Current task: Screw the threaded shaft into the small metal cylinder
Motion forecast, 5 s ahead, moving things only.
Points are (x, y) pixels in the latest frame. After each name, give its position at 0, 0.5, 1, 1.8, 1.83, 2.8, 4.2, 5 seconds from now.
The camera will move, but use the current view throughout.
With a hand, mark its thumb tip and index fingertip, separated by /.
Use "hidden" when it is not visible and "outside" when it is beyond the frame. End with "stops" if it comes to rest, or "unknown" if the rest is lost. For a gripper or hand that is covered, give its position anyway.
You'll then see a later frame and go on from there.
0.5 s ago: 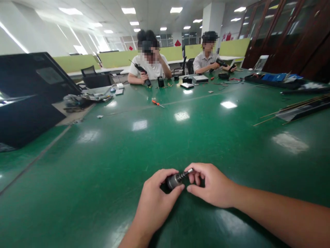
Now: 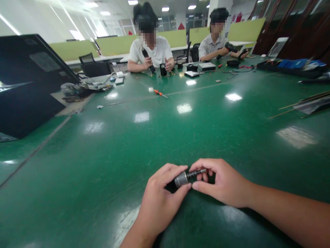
right hand: (193, 186)/(189, 177) (192, 182)/(191, 183) (193, 181)/(192, 183) stops

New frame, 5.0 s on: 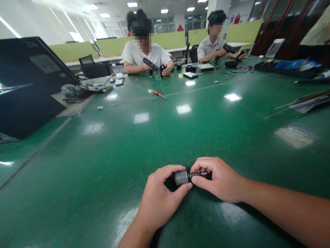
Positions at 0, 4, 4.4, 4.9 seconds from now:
small metal cylinder with threaded shaft: (185, 177) (118, 220) (175, 179) (181, 184)
left hand: (188, 183)/(187, 172) (146, 210)/(139, 193) (181, 183)/(181, 172) (187, 189)/(187, 174)
right hand: (194, 179)/(193, 180) (201, 199)/(186, 180) (200, 182)/(187, 161) (194, 187)/(186, 176)

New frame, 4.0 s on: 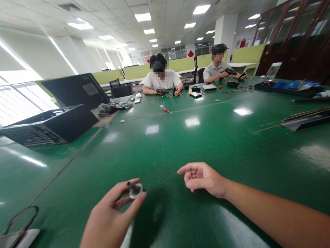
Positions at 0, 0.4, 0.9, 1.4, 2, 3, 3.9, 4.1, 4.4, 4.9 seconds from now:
small metal cylinder with threaded shaft: (136, 190) (174, 176) (178, 180) (178, 180) (178, 180) (177, 179) (175, 179) (175, 178) stops
left hand: (152, 188)/(148, 179) (178, 180)/(178, 172) (182, 184)/(182, 173) (181, 184)/(182, 173) (181, 185)/(181, 173) (179, 183)/(181, 173) (177, 181)/(179, 172) (177, 181)/(179, 172) (176, 179)/(178, 171) (174, 179)/(177, 170)
right hand: (187, 186)/(180, 175) (192, 181)/(183, 164) (187, 184)/(182, 175) (185, 182)/(184, 182) (185, 181)/(185, 182) (185, 180)/(185, 182) stops

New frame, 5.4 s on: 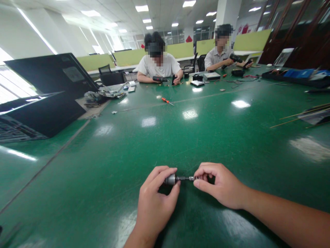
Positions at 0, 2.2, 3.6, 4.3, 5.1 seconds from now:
small metal cylinder with threaded shaft: (176, 179) hidden (117, 217) (183, 182) (185, 183)
right hand: (194, 183)/(194, 184) outside/(192, 235) (203, 211)/(190, 194) (200, 187)/(189, 171) (195, 185)/(194, 185)

